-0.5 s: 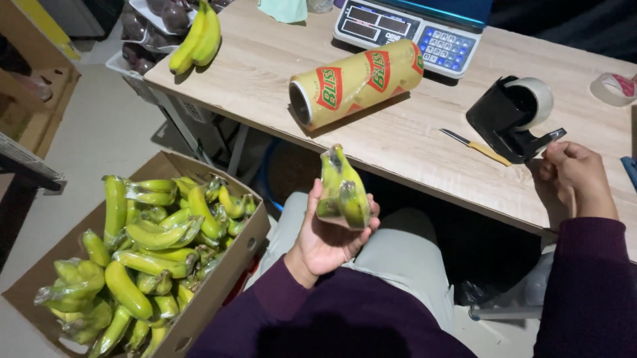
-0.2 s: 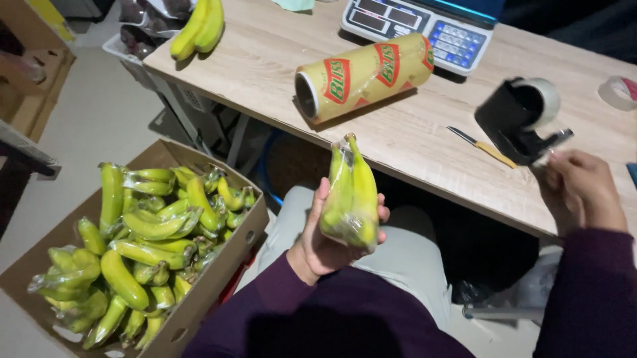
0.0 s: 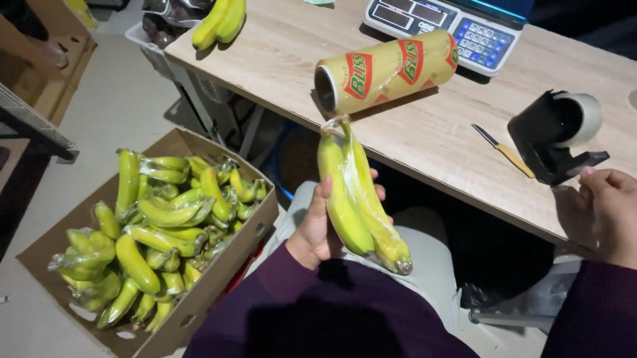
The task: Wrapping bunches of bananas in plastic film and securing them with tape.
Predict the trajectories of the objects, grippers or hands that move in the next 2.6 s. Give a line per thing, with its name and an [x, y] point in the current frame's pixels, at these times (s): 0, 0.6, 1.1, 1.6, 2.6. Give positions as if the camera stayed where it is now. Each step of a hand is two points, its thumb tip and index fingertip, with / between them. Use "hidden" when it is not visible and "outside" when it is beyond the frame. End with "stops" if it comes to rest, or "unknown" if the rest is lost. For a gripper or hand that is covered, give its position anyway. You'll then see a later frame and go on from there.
plastic-wrapped banana bunch: [356, 197] [358, 202] [364, 205] [359, 210] [333, 198]
left hand: [327, 181]/[375, 176] [333, 187]/[374, 173] [347, 196]/[378, 160] [348, 205]/[364, 160] [293, 185]/[340, 149]
right hand: [574, 179]/[583, 195] [600, 169]/[602, 185] [428, 265]/[453, 272] [397, 267]/[432, 268] [374, 236]/[371, 205]

